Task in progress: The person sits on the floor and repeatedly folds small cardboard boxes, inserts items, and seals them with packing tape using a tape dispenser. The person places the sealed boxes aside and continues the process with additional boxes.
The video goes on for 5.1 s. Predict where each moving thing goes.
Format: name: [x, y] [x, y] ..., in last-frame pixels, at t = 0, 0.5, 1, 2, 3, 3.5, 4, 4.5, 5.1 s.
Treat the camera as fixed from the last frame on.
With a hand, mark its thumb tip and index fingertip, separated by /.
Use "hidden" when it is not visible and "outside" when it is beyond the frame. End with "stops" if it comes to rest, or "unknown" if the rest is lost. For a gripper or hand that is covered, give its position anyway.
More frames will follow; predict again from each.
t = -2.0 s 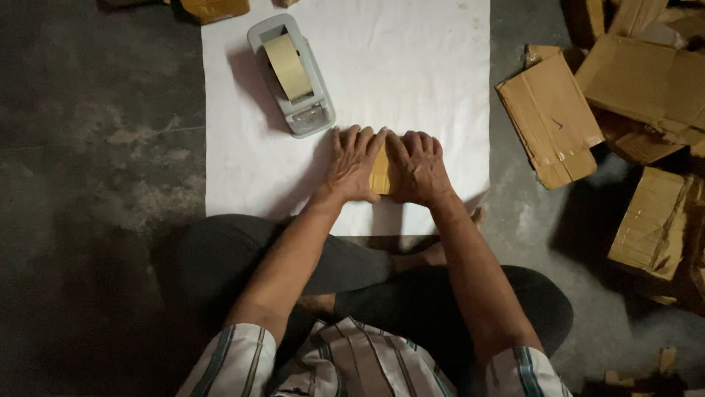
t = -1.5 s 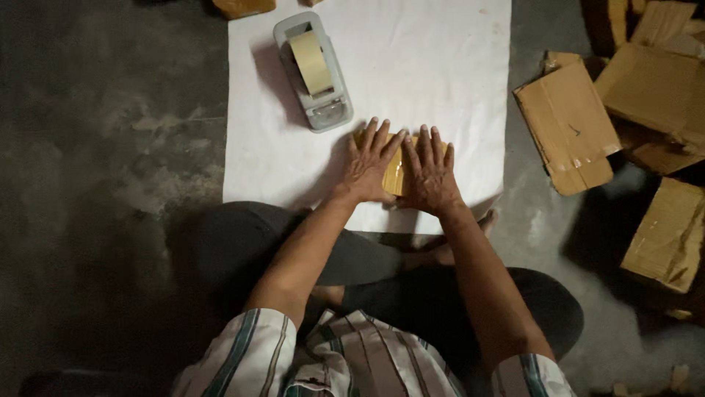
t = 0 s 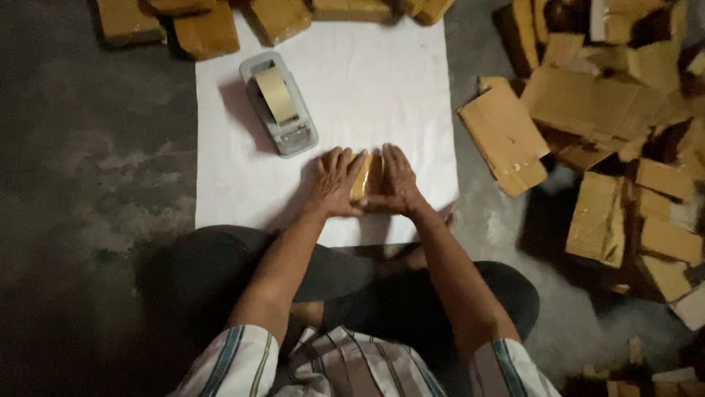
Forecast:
taped brown cardboard box: [366, 179] [407, 150] [369, 132] [201, 88] stops
left hand: [363, 213]/[362, 149] [370, 202]/[361, 147] [380, 246]/[374, 237] [401, 261]/[391, 265] [205, 272]/[198, 275] [216, 282]/[209, 284] [275, 254]/[269, 251] [420, 205]/[420, 208] [358, 219]/[364, 219]
right hand: [365, 203]/[385, 148] [443, 160]/[441, 159] [399, 159]/[389, 153] [368, 203]/[369, 191] [569, 265]/[562, 260] [511, 270]/[508, 260] [500, 272]/[499, 267] [445, 259]/[447, 256] [430, 253]/[432, 251]

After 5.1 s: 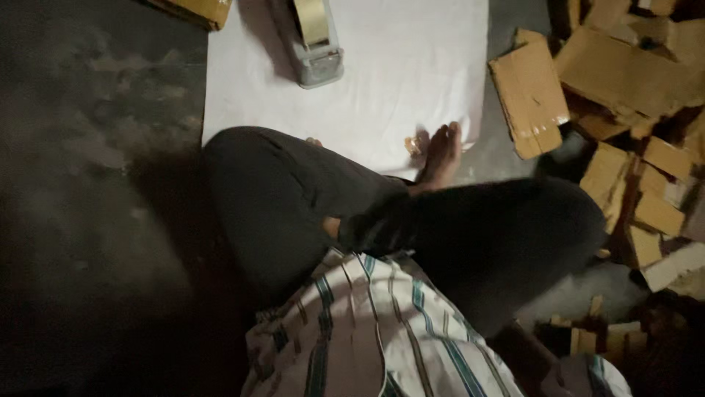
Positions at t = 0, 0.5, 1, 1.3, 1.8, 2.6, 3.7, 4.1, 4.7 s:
small orange-brown flapped box: [565, 3] [565, 3] [565, 3] [565, 3] [565, 3] outside [402, 20] [403, 54] [389, 68]
flattened cardboard with check mark: [530, 97] [530, 97] [530, 97] [530, 97] [530, 97] [530, 97] [530, 97] [530, 97] [492, 123]
left hand: [355, 155]/[360, 156] [369, 111]/[349, 110] [377, 142]/[356, 142] [365, 139]/[351, 135] [375, 160]/[358, 157] [396, 82]/[391, 43] [329, 46]/[333, 32] [396, 81]/[367, 55] [369, 95]/[347, 73]
right hand: [414, 205]/[414, 204] [461, 249]/[458, 248] [470, 259]/[466, 256] [460, 259]/[456, 256] [510, 259]/[508, 258] outside [444, 88]/[446, 75] [402, 104]/[419, 89] [483, 96]/[494, 97]

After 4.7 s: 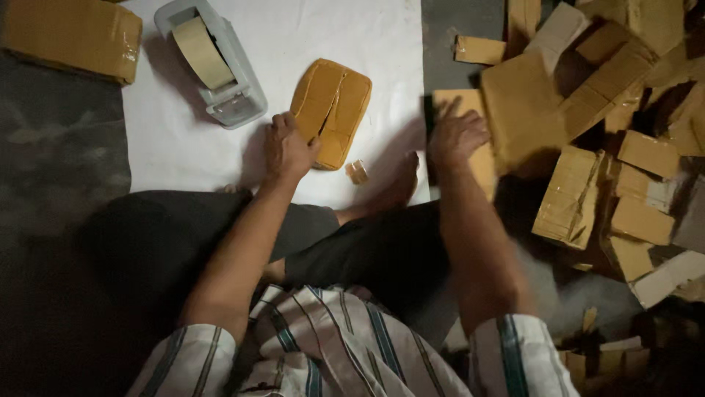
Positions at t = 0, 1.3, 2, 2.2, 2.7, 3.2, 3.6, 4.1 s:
small orange-brown flapped box: [329, 112] [334, 132] [321, 151] [329, 148] [339, 154] [348, 153] [348, 157] [349, 162]
flattened cardboard with check mark: [465, 138] [494, 139] stops
left hand: [316, 139]/[289, 119] [316, 154]/[304, 159] [326, 134]/[310, 98] [318, 127]/[314, 92] [316, 130]/[315, 121] [324, 102]/[321, 100] [321, 121]/[319, 113] [318, 125]/[319, 120]
right hand: [446, 116]/[460, 114] [342, 153]/[367, 121] [353, 154]/[369, 116] [357, 173]/[344, 146] [332, 181]/[329, 151] [324, 185]/[318, 161] [324, 175]/[319, 152] [326, 164]/[327, 141]

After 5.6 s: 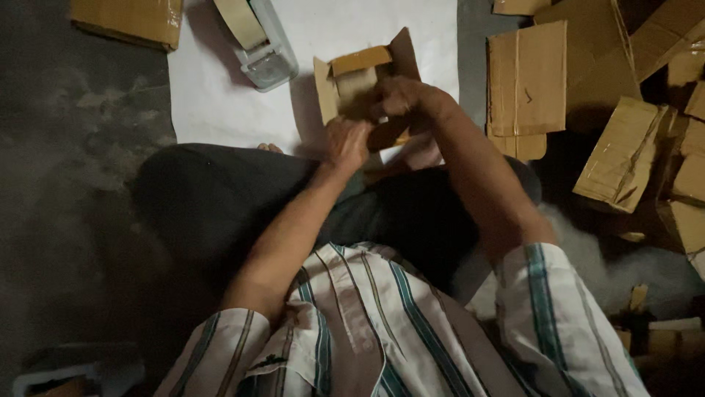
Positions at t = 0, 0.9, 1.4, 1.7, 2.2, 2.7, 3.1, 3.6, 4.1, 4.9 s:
small orange-brown flapped box: [367, 94] [398, 93] [395, 83] [403, 87] [391, 88] [383, 105] [388, 113] [379, 104] [358, 83] [369, 91]
left hand: [362, 132]/[363, 131] [349, 122]/[337, 112] [354, 119]/[348, 114] [357, 127]/[353, 115] [353, 122]/[358, 125] [342, 124]/[347, 129] [354, 122]/[325, 83] [339, 102]/[334, 100] [324, 94]/[318, 74] [334, 107]/[332, 103]
right hand: [379, 122]/[370, 105] [358, 122]/[358, 117] [357, 138]/[340, 132] [358, 136]/[342, 131] [351, 147]/[348, 104] [351, 159]/[337, 140] [365, 119]/[377, 93] [347, 124]/[385, 59] [350, 100]/[346, 73] [335, 107]/[322, 91]

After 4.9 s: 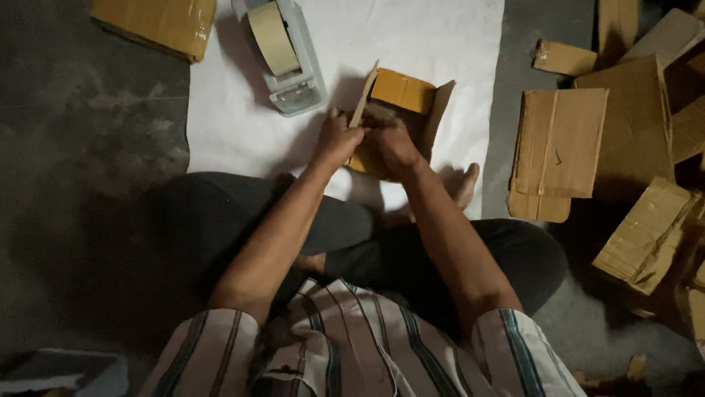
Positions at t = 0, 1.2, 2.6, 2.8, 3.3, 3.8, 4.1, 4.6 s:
small orange-brown flapped box: [397, 121] [398, 119] [391, 110] [386, 116] [385, 117] [377, 117] [391, 111] [377, 118]
left hand: [359, 132]/[357, 127] [364, 114]/[364, 113] [387, 112]/[357, 74] [380, 125]/[379, 82] [397, 128]/[388, 132] [388, 132]/[378, 135] [386, 133]/[354, 83] [389, 146]/[365, 107]
right hand: [363, 133]/[353, 116] [369, 140]/[375, 115] [385, 144]/[384, 129] [407, 146]/[434, 118] [407, 142]/[417, 131] [396, 140]/[402, 134] [403, 139]/[405, 140] [398, 139]/[405, 130]

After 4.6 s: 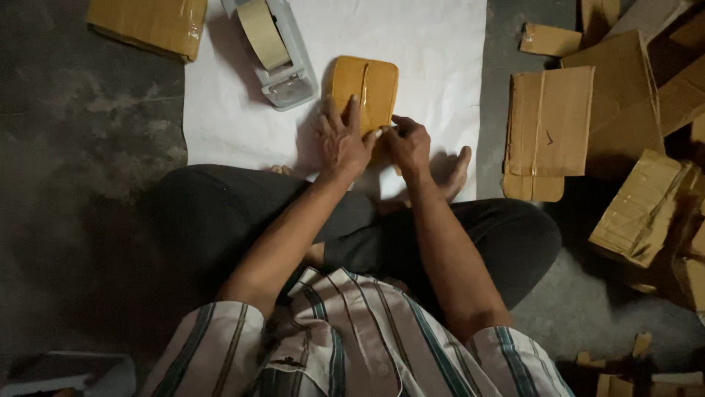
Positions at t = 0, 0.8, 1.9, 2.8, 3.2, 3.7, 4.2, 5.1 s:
small orange-brown flapped box: [362, 105] [350, 104] [340, 120] stops
left hand: [378, 133]/[351, 95] [363, 158]/[345, 91] [303, 101]/[301, 89] [298, 94]/[308, 96] [278, 89]/[286, 86] [287, 87]/[298, 87] [292, 97]/[299, 86] [343, 102]/[350, 95]
right hand: [386, 127]/[394, 117] [376, 134]/[375, 138] [291, 65]/[308, 71] [292, 82]/[301, 93] [294, 85]/[303, 94] [287, 84]/[292, 95] [283, 76]/[296, 90] [366, 132]/[372, 126]

